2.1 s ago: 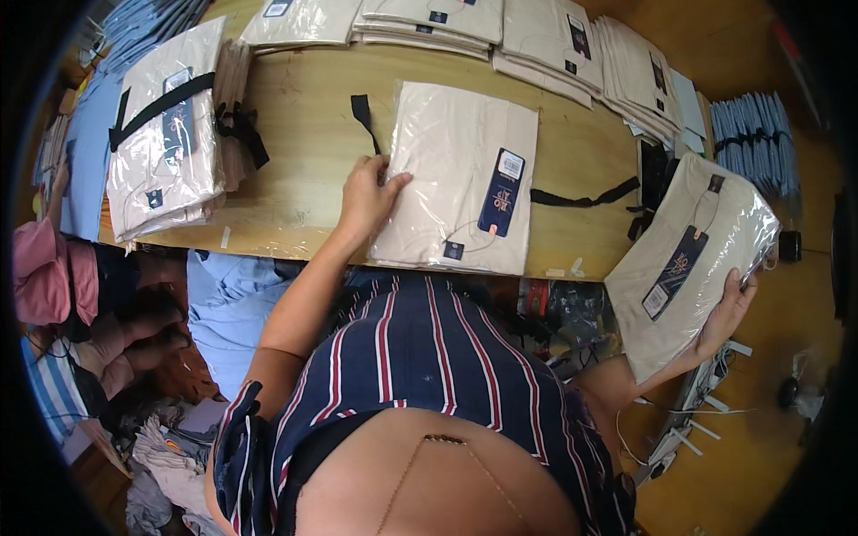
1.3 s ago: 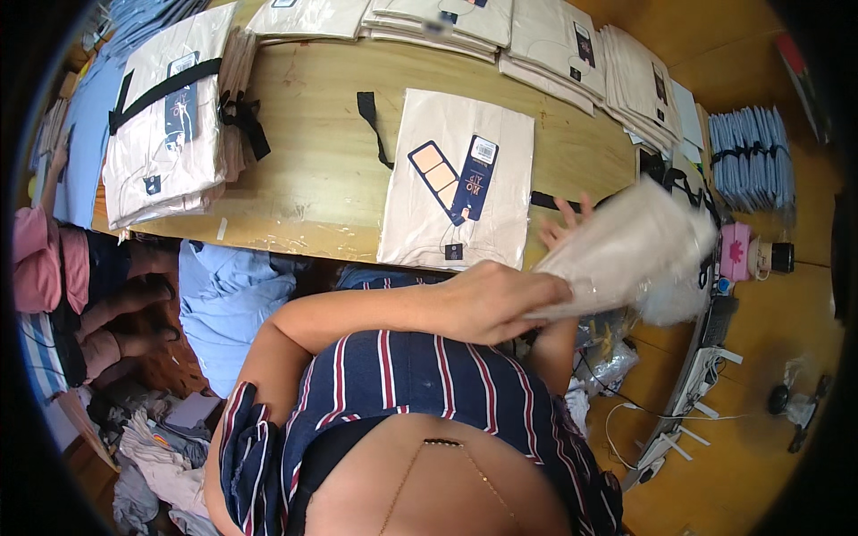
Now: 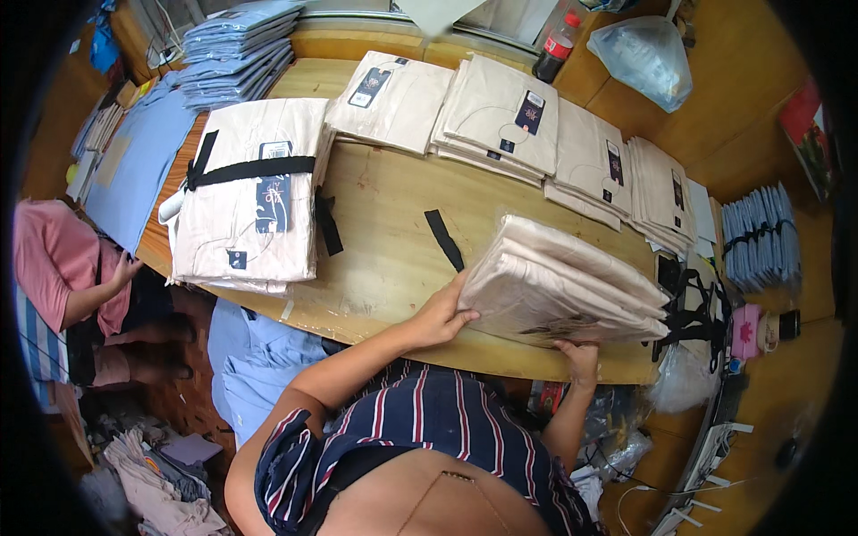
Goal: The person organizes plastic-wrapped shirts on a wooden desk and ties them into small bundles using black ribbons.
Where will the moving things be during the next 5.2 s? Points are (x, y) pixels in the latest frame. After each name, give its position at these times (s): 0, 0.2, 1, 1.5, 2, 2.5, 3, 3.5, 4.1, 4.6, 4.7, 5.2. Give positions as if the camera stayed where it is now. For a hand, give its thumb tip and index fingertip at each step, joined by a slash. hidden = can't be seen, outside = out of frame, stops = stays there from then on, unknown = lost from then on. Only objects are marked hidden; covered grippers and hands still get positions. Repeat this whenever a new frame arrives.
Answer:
stack of wrapped cream shirts: (560, 288) (564, 282) (538, 309) (540, 306) (537, 304) (542, 307) (550, 300) (609, 301) (634, 187) (599, 180) (612, 181) (601, 164)
stack of wrapped cream shirts: (390, 100) (390, 100) (386, 90) (313, 83) stops
stack of wrapped cream shirts: (499, 117) (499, 117) (499, 117) (499, 117) (477, 113) (413, 100) (400, 91) stops
stack of wrapped cream shirts: (591, 161) (591, 161) (591, 161) (591, 161) (591, 161) (591, 161) (592, 162) (523, 140) (506, 126) stops
left hand: (475, 314)/(475, 263) (489, 315)/(490, 265) (419, 141)/(429, 114) (395, 89)/(375, 85) (440, 108)/(429, 119) (377, 98)/(354, 110) (569, 158)/(549, 165) (478, 139)/(470, 139) (539, 193)/(548, 177) (537, 187)/(537, 179) (548, 185)/(544, 180) (517, 194)/(525, 173)
right hand: (555, 345)/(572, 317) (571, 338)/(594, 310) (568, 337)/(580, 312) (568, 340)/(576, 319) (568, 339)/(575, 317) (569, 344)/(575, 325) (569, 332)/(576, 312) (632, 341)/(645, 317) (674, 213)/(671, 192) (591, 230)/(608, 194) (575, 248)/(585, 211) (550, 280)/(559, 249)

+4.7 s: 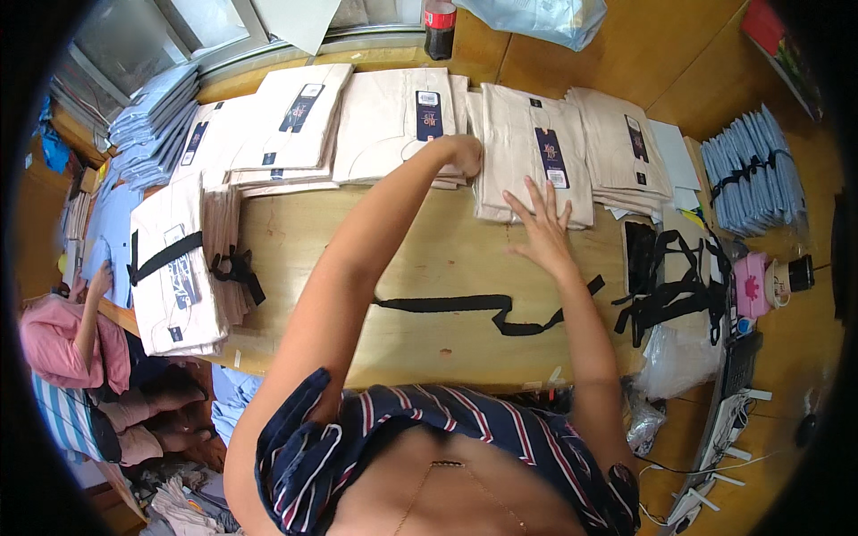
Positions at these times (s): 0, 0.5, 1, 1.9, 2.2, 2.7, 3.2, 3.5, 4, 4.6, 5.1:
stack of wrapped cream shirts: (534, 151) (523, 132) stops
thin pack of wrapped cream shirts: (174, 263) (174, 263) (189, 255) (379, 387) (419, 370) (484, 275) (713, 151) (678, 169) stops
black ribbon: (166, 256) (166, 256) (178, 236) (410, 359) (549, 299) (450, 352) (450, 352) (450, 352) (617, 311) (603, 283) (603, 283)
bundle of wrapped cream shirts: hidden hidden hidden (165, 298) (165, 298) (165, 298) (174, 279) (180, 268) (177, 273) (442, 381) (459, 336)
black ribbon: hidden hidden hidden (161, 293) (161, 293) (161, 293) (168, 272) (174, 263) (176, 276) (442, 361) (455, 312)
left hand: (466, 173)/(464, 167) (369, 221)/(379, 192) (153, 291)/(140, 293) (339, 396)/(339, 384) (316, 403)/(314, 393) (381, 285)/(400, 242) (140, 287)/(130, 282) (148, 278)/(145, 295) (162, 261)/(145, 236) (410, 360)/(429, 325) (428, 309)/(424, 280)
right hand: (510, 237)/(510, 193) (486, 280)/(492, 242) (710, 262)/(723, 251) (393, 372)/(367, 359) (570, 287)/(561, 273) (547, 319)/(552, 288) (720, 193)/(725, 200) (595, 218)/(608, 193) (580, 293)/(578, 280) (489, 321)/(491, 305) (483, 308)/(482, 300)

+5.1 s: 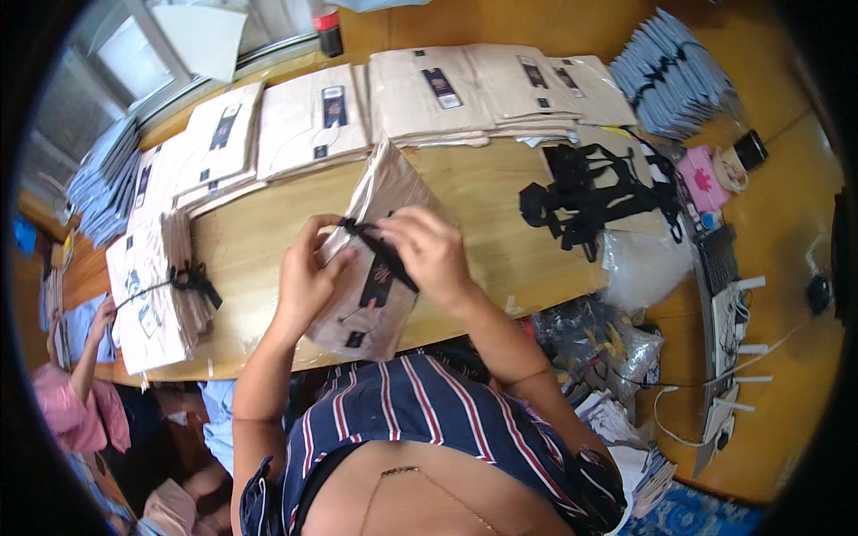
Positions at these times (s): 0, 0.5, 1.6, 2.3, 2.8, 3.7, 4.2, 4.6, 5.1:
bundle of wrapped cream shirts: (379, 261) (375, 273) (371, 286) (399, 264) (399, 264) (410, 266) (416, 269) stops
black ribbon: (375, 244) (342, 224) (345, 263) (482, 271) (488, 262) stops
wrapped cream shirt: (519, 82) (519, 82) (519, 82) (529, 85) (538, 61) (396, 260) (404, 263) hidden hidden
wrapped cream shirt: hidden hidden hidden hidden (524, 93) (519, 87) (562, 64) (411, 271) (406, 267)
left hand: (354, 251)/(343, 223) (349, 251)/(332, 234) (324, 261)/(313, 261) (305, 286)/(302, 286) (321, 293)/(330, 281) (354, 302)/(328, 268) (340, 286)/(344, 270) (336, 283)/(343, 275) (344, 285)/(331, 271)
right hand: (399, 232)/(394, 224) (355, 222)/(355, 215) (378, 267)/(379, 254) (554, 122)/(558, 121) (594, 69)/(585, 66) (535, 100)/(541, 109) (617, 47)/(609, 20) (486, 123)/(476, 116) (571, 96)/(571, 97)

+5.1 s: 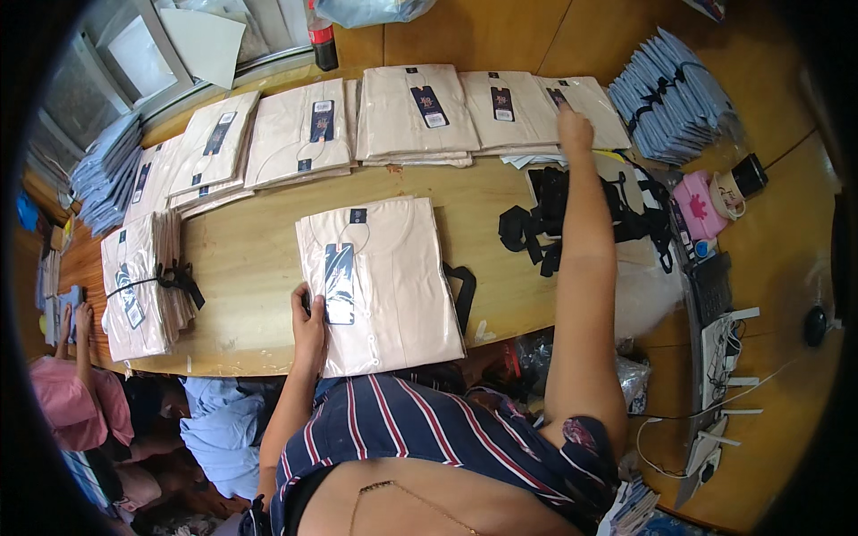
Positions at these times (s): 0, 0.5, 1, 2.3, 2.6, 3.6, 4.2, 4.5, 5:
bundle of wrapped cream shirts: (381, 288) (368, 294) (370, 289) (306, 301) (306, 301) (317, 298) (337, 307) stops
black ribbon: (464, 287) (464, 287) (464, 287) (286, 297) (294, 285) (430, 301) (430, 301) (237, 319) (227, 311)
wrapped cream shirt: (511, 109) (521, 105) (524, 106) (386, 276) hidden hidden hidden hidden hidden
wrapped cream shirt: hidden hidden hidden (585, 74) (399, 251) (336, 290) (337, 306) stops
left hand: (318, 297)/(308, 282) (341, 304)/(325, 273) (301, 291)/(324, 275) (269, 294)/(282, 292) (293, 269)/(302, 277) (295, 308)/(279, 287) (238, 314)/(252, 306) (191, 317)/(197, 306) (175, 295)/(165, 282)
right hand: (562, 117)/(562, 117) (531, 122)/(532, 127) (541, 169)/(522, 169) (642, 49)/(656, 33) (390, 166)/(380, 143) (335, 209)/(342, 174) (339, 205)/(342, 198) (436, 299)/(434, 287) (435, 300)/(438, 299)

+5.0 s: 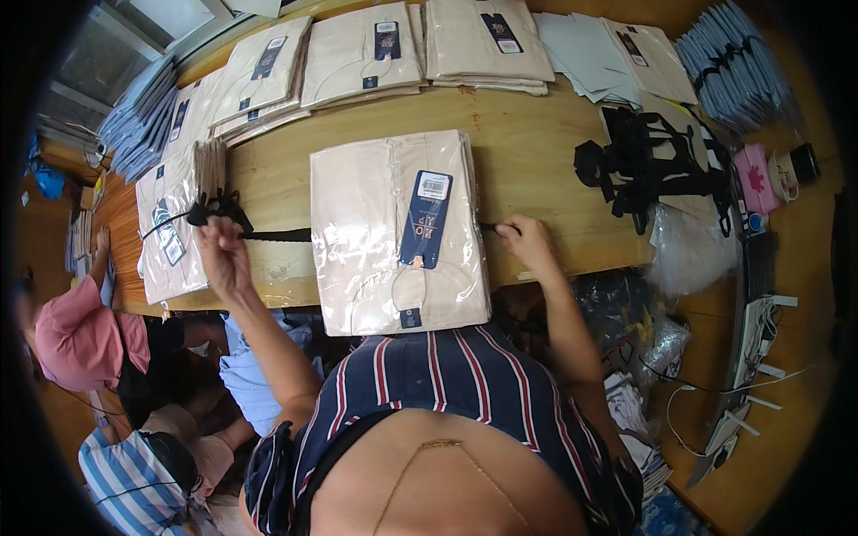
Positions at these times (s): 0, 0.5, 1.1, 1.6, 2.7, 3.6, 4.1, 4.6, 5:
bundle of wrapped cream shirts: (399, 233) (399, 233) (399, 233) (399, 233) (430, 224) (350, 226) (337, 215) (312, 190) (321, 185)
black ribbon: (282, 236) (385, 216) (382, 218) (361, 213) (437, 205) (318, 210) (317, 188) (279, 142) (282, 137)
left hand: (220, 226)/(208, 214) (484, 238)/(500, 242) (475, 241)/(483, 237) (479, 242)/(479, 237) (402, 203)/(385, 196) (223, 163)/(230, 189) (228, 69)/(258, 101) (222, 74)/(225, 86) (286, 162)/(286, 153)
right hand: (502, 228)/(505, 228) (466, 235)/(463, 224) (514, 216)/(507, 213) (482, 267)/(479, 263) (505, 223)/(502, 215) (362, 193)/(391, 219) (320, 173)/(357, 176) (285, 157)/(322, 157) (292, 166)/(320, 164)

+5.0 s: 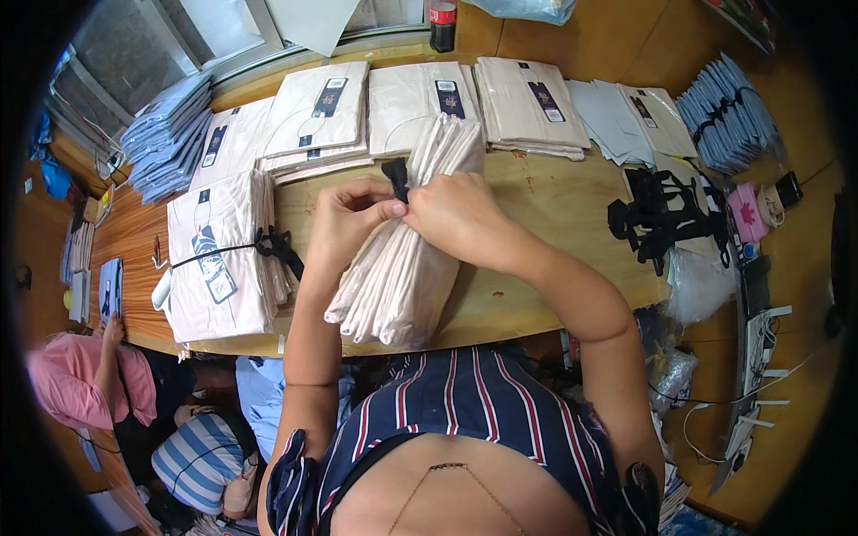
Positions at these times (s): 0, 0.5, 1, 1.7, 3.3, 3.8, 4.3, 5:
bundle of wrapped cream shirts: (409, 234) (442, 242) (424, 244) (430, 251) (547, 181) (513, 227) (474, 247) (474, 276)
black ribbon: (398, 181) (458, 229) (442, 238) (447, 235) (532, 250) (470, 252) (484, 242) (487, 270)
left hand: (402, 207)/(397, 198) (416, 211)/(412, 210) (411, 225)/(404, 219) (438, 235)/(434, 232) (488, 236)/(446, 159) (537, 142)/(493, 41) (388, 220)/(378, 228) (456, 187)/(446, 187)
right hand: (405, 212)/(428, 214) (499, 215)/(496, 234) (488, 198)/(491, 224) (461, 268)/(466, 259) (591, 222)/(628, 183) (610, 236)/(620, 210) (577, 212)/(559, 212) (486, 160)/(495, 170)

